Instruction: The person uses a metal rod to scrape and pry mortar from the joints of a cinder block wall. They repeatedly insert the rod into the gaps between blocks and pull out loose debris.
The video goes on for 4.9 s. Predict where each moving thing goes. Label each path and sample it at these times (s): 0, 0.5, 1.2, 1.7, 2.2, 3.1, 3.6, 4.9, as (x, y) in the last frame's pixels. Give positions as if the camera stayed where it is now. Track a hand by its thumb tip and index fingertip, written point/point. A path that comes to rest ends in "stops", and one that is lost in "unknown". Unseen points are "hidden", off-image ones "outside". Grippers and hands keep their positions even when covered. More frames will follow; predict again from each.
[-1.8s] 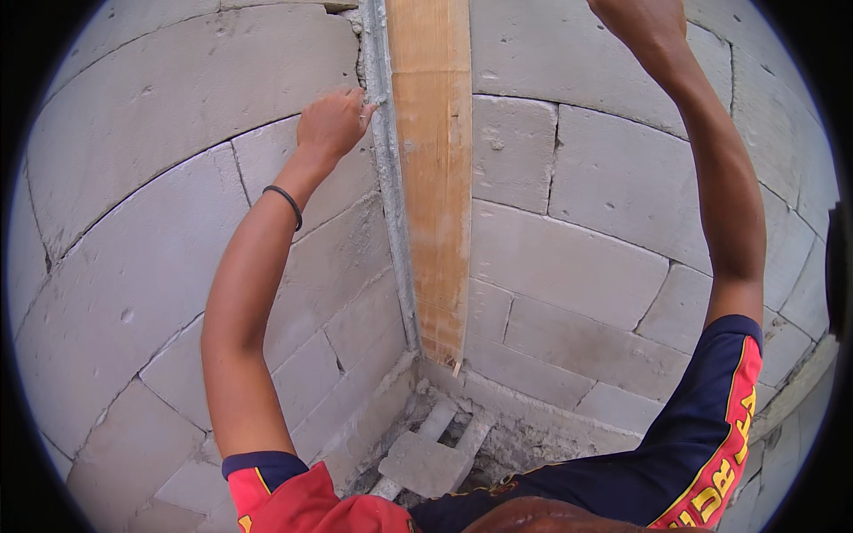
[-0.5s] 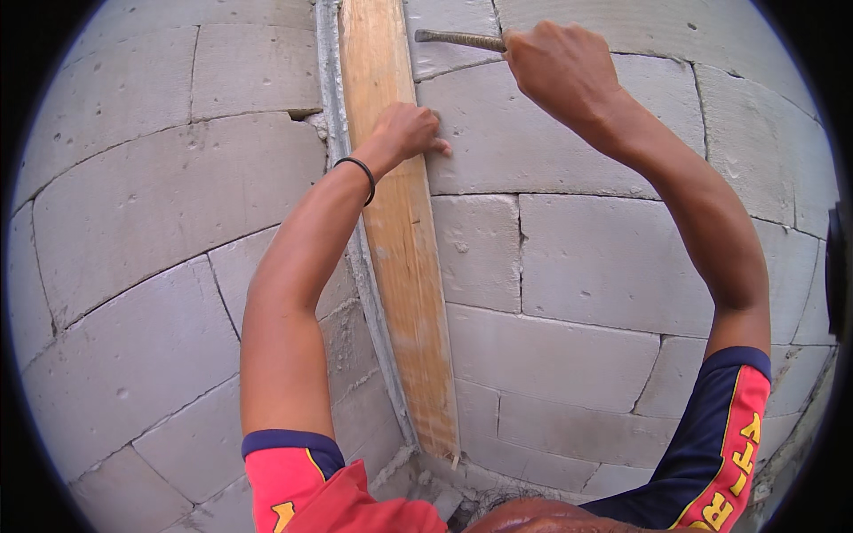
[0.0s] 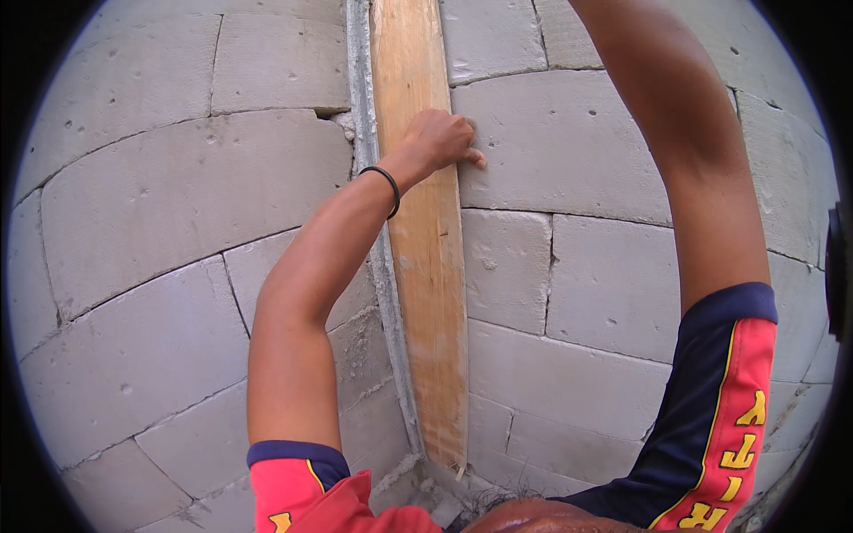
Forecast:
hooked metal rebar crowbar: hidden hidden hidden hidden (611, 412) (491, 453) (526, 441) (534, 448)
left hand: (485, 164)/(454, 141) (486, 164)/(455, 142) (481, 164)/(448, 147) (470, 147)/(446, 131) (325, 276)/(298, 269) (469, 454)/(479, 469) (472, 455)/(475, 462) (469, 391)/(463, 389)

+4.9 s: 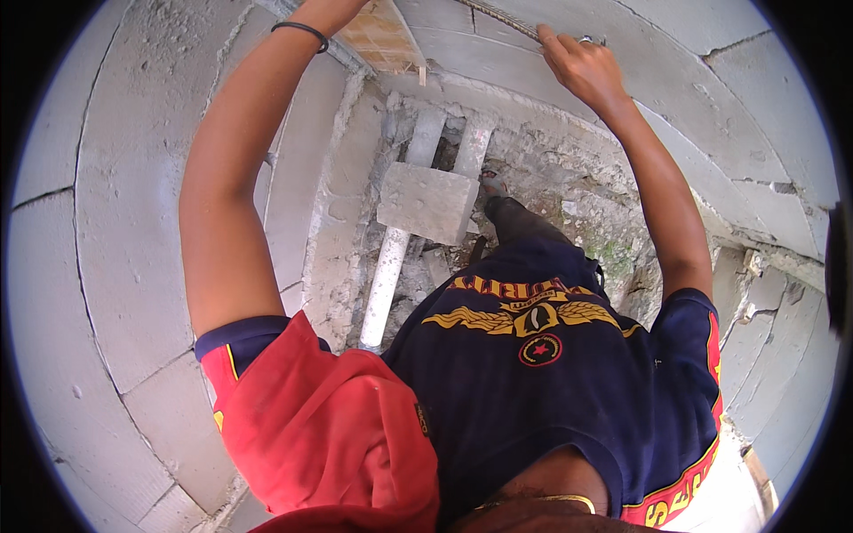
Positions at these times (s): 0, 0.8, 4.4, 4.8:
hooked metal rebar crowbar: (517, 25) hidden (345, 90) (343, 112)
right hand: (545, 50)/(539, 29) (522, 30)/(529, 29) (361, 100)/(367, 124) (369, 128)/(376, 149)

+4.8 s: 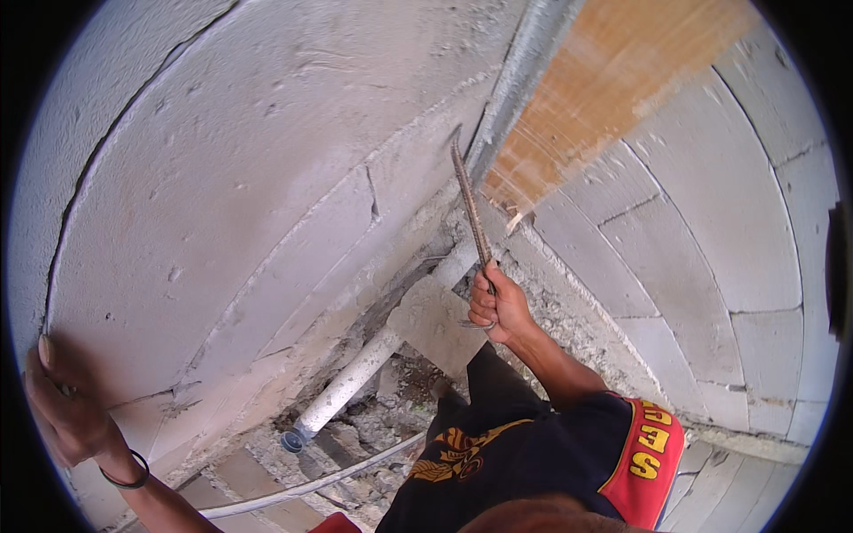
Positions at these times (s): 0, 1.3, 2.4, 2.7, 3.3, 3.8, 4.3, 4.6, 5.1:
hooked metal rebar crowbar: (476, 227) (566, 271) (584, 268) (583, 267) (584, 265) (575, 265) (583, 251) (600, 246) (606, 236)
left hand: (39, 332)/(32, 338) (518, 248)/(512, 264) (490, 215)/(515, 217) (485, 205)/(512, 206) (493, 203)/(511, 206) (502, 196)/(513, 205) (503, 201)/(514, 209) stops
right hand: (491, 258)/(487, 281) (574, 306)/(580, 293) (595, 301)/(604, 292) (596, 302)/(604, 292) (597, 304)/(605, 292) (578, 306)/(588, 295) (587, 285)/(595, 279) (597, 290)/(605, 291) (610, 268)/(620, 275)

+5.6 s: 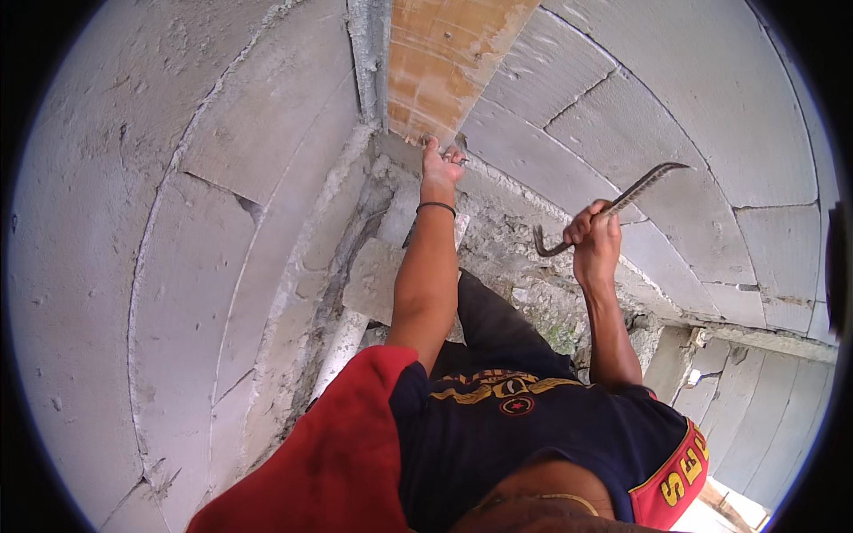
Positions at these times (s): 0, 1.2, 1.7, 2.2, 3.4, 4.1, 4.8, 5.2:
hooked metal rebar crowbar: (612, 209) (451, 154) (448, 158) (466, 142) (468, 138) (491, 149) (534, 166) (536, 162)
left hand: (427, 138)/(443, 143) (425, 134)/(443, 137) (429, 147)/(446, 152) (430, 155)/(446, 159) (423, 139)/(436, 146) (435, 125)/(452, 133) (440, 93)/(459, 99) (432, 101)/(448, 104)
right hand: (599, 217)/(592, 225) (443, 196)/(454, 153) (439, 154)/(462, 116) (454, 130)/(445, 153) (472, 135)/(480, 164) (469, 157)/(476, 174) (506, 132)/(512, 150) (521, 141)/(530, 164)

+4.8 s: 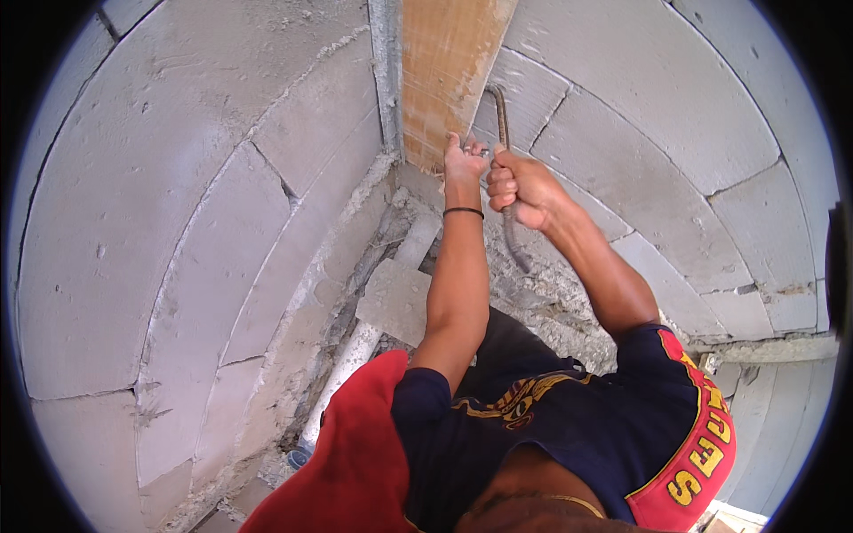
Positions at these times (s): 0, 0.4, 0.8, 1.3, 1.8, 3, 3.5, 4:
hooked metal rebar crowbar: (505, 171) (506, 167) (454, 165) (505, 134) (445, 219) (403, 187) (420, 178) (406, 188)
left hand: (444, 130)/(460, 135) (436, 136)/(449, 137) (441, 148)/(451, 158) (446, 135)/(456, 143) (450, 136)/(462, 142) (447, 133)/(457, 137) (448, 134)/(459, 137) (455, 134)/(464, 138)
right hand: (481, 146)/(486, 159) (494, 152)/(502, 169) (456, 144)/(451, 151) (505, 126)/(495, 144) (466, 255)/(472, 256) (407, 206)/(413, 208) (404, 195)/(407, 198) (415, 203)/(421, 206)

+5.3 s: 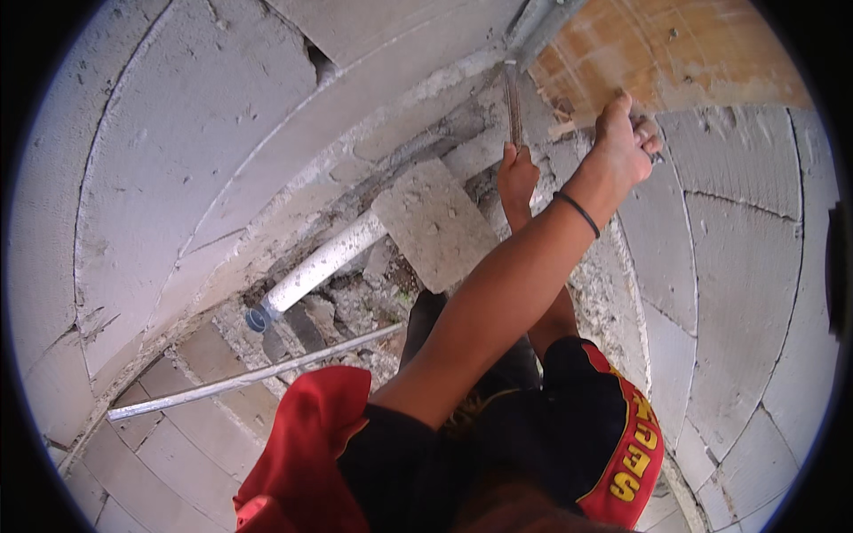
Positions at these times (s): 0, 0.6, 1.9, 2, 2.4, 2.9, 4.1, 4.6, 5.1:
hooked metal rebar crowbar: (514, 127) (510, 97) (447, 146) (469, 165) (707, 353) (743, 382) hidden hidden hidden
left hand: (614, 92)/(625, 107) (600, 73)/(616, 93) (587, 74)/(604, 95) (589, 73)/(605, 94) (665, 172)/(663, 179) (730, 308)/(744, 286) (772, 72)/(761, 55) unknown
right hand: (506, 139)/(512, 149) (509, 115)/(518, 128) (457, 182)/(465, 172) (481, 212)/(487, 200) (679, 346)/(669, 334) (724, 447)/(750, 455) unknown

